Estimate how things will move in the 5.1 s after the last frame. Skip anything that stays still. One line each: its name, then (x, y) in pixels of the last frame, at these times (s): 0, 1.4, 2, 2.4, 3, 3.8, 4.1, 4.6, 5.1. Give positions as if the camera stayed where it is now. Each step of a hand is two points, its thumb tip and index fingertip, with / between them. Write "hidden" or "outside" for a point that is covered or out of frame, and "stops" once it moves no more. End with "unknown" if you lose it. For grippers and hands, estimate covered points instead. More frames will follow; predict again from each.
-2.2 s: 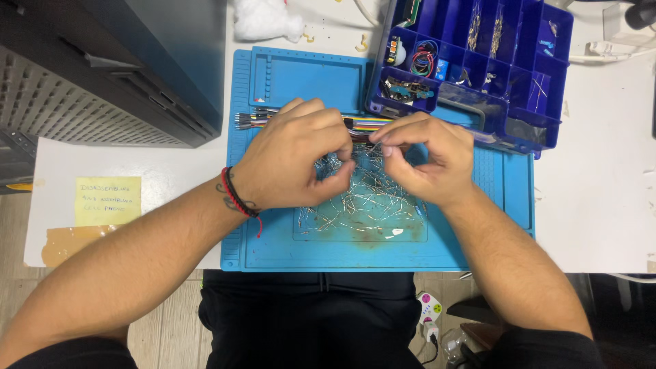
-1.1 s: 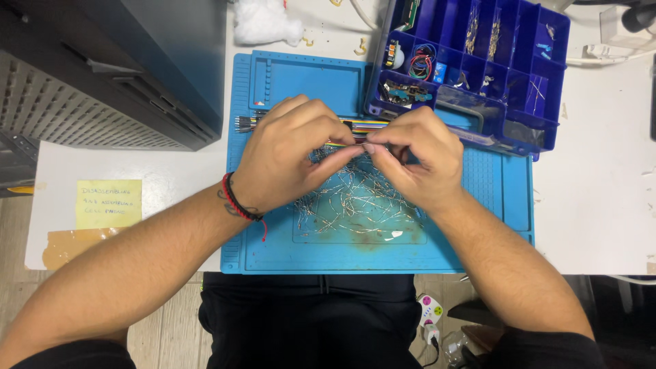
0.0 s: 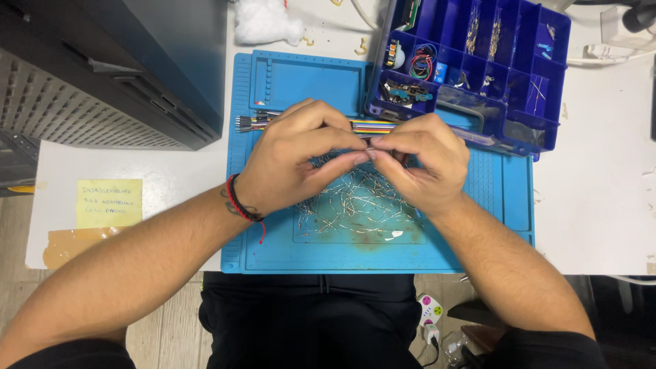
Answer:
left hand: (364, 152)/(367, 147) (351, 141)/(362, 139) (354, 146)/(360, 143) (353, 145)/(362, 142) (357, 143)/(353, 143) (361, 146)/(354, 147) (359, 144)/(354, 145) (364, 160)/(362, 151) (363, 157)/(359, 147)
right hand: (368, 145)/(373, 142) (365, 140)/(366, 145) (365, 146)/(367, 146) (367, 147)/(370, 147) (368, 149)/(375, 145) (364, 153)/(372, 151) (363, 151)/(370, 151) (373, 147)/(372, 139) (356, 161)/(372, 145)

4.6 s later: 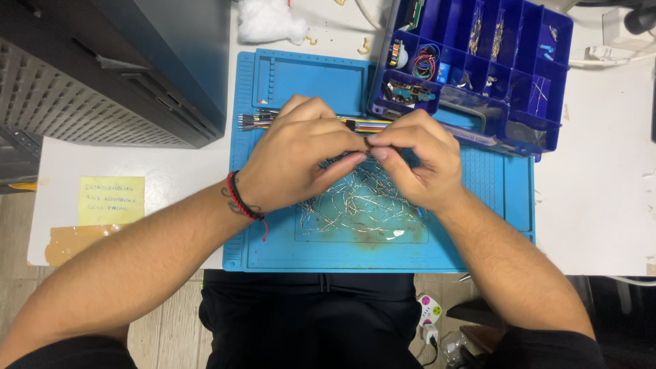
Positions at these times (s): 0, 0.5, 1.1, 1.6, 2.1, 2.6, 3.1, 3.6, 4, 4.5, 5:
left hand: (367, 159)/(365, 150) (366, 155)/(362, 145) (367, 157)/(372, 156) (367, 163)/(368, 159) (368, 157)/(370, 150) (364, 153)/(361, 139) (362, 149)/(366, 149) (350, 126)/(349, 101) (360, 142)/(360, 130) (353, 181)/(362, 151) (358, 175)/(351, 172)
right hand: (376, 146)/(374, 138) (358, 160)/(375, 144) (372, 151)/(381, 151) (376, 153)/(382, 153) (376, 145)/(380, 144) (377, 146)/(385, 146) (369, 152)/(378, 154) (512, 60)/(518, 68) (532, 35)/(555, 24) (419, 115)/(409, 102) (398, 130)/(384, 117)

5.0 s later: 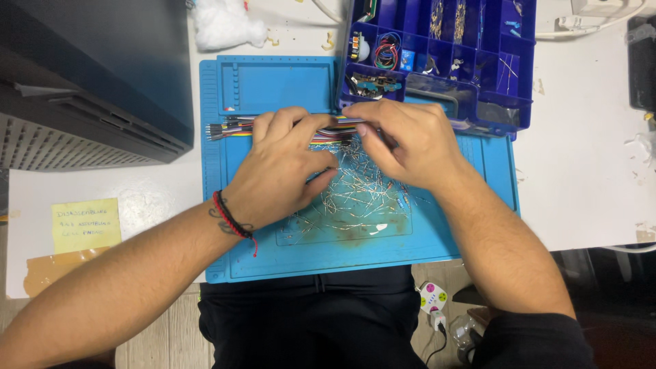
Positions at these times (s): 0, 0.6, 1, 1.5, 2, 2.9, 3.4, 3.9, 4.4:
left hand: (333, 173)/(325, 171) (335, 156)/(340, 150) (334, 155)/(337, 150) (333, 153)/(334, 149) (336, 159)/(339, 152) (319, 139)/(333, 149) (317, 141)/(330, 150) (322, 136)/(321, 143) (335, 155)/(333, 151)
right hand: (365, 123)/(350, 112) (353, 147)/(346, 137) (339, 153)/(346, 146) (343, 148)/(346, 152) (344, 150)/(349, 150) (343, 149)/(349, 149) (344, 152)/(348, 151) (355, 142)/(360, 143) (342, 146)/(345, 142)

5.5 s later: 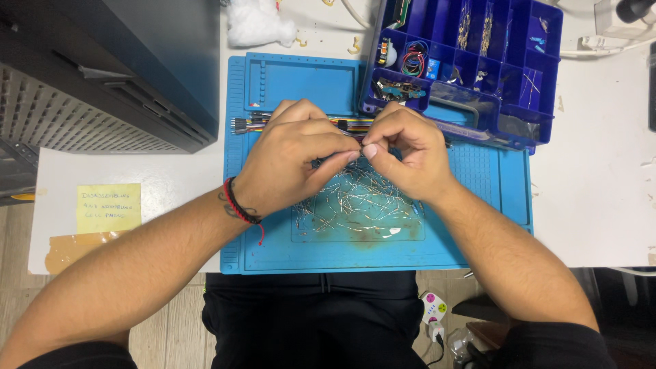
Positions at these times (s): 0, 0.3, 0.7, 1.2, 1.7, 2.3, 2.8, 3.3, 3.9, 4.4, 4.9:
left hand: (358, 157)/(358, 153) (358, 156)/(359, 151) (358, 153)/(356, 146) (358, 158)/(357, 154) (358, 156)/(358, 148) (359, 157)/(358, 148) (362, 157)/(361, 154) (351, 145)/(351, 142) (343, 169)/(348, 146) (348, 178)/(362, 142) (332, 158)/(341, 169)
right hand: (364, 145)/(368, 144) (369, 142)/(374, 141) (382, 135)/(381, 126) (366, 146)/(366, 145) (384, 135)/(382, 128) (361, 153)/(372, 148) (365, 146)/(370, 146) (487, 46)/(485, 41) (483, 40)/(485, 37) (420, 92)/(417, 95) (408, 106)/(405, 108)

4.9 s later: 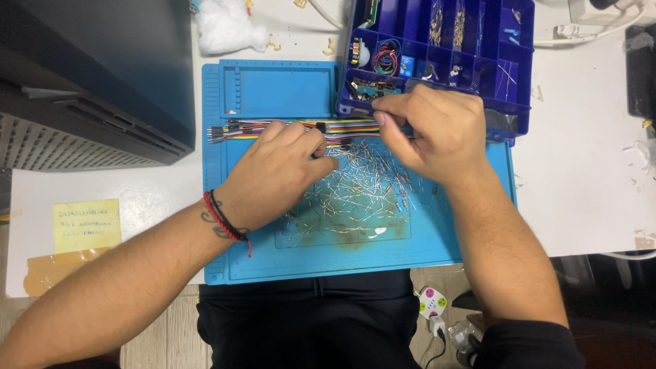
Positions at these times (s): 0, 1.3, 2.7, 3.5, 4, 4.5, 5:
small resistor with wire leads: hidden (337, 152) (337, 153) (337, 159) stops
left hand: (312, 161)/(322, 172) (337, 162)/(336, 148) (335, 156)/(331, 154) (334, 160)/(329, 160) (331, 163)/(330, 164) (330, 161)/(331, 156) (316, 152)/(329, 156)
right hand: (381, 106)/(378, 107) (341, 149)/(348, 146) (339, 148)/(349, 151) (339, 156)/(346, 156) (343, 160)/(346, 162) (338, 167)/(348, 162) (340, 167)/(347, 168)

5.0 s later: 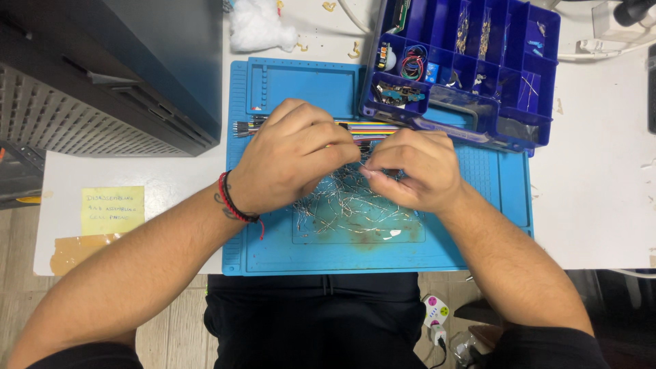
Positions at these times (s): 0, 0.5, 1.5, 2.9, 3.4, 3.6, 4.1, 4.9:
small resistor with wire leads: (362, 164) (355, 163) (342, 160) (358, 150) (364, 159) (362, 156) stops
left hand: (343, 151)/(354, 155) (339, 140)/(350, 138) (348, 144)/(346, 150) (350, 153)/(353, 143) (361, 165)/(363, 158) (356, 157)/(360, 145) (352, 153)/(360, 149) (349, 152)/(353, 150)
right hand: (363, 167)/(369, 168) (373, 171)/(384, 169) (356, 153)/(364, 108) (360, 155)/(359, 141) (366, 157)/(368, 154) (366, 156)/(370, 159) (361, 151)/(366, 151) (359, 154)/(364, 155)

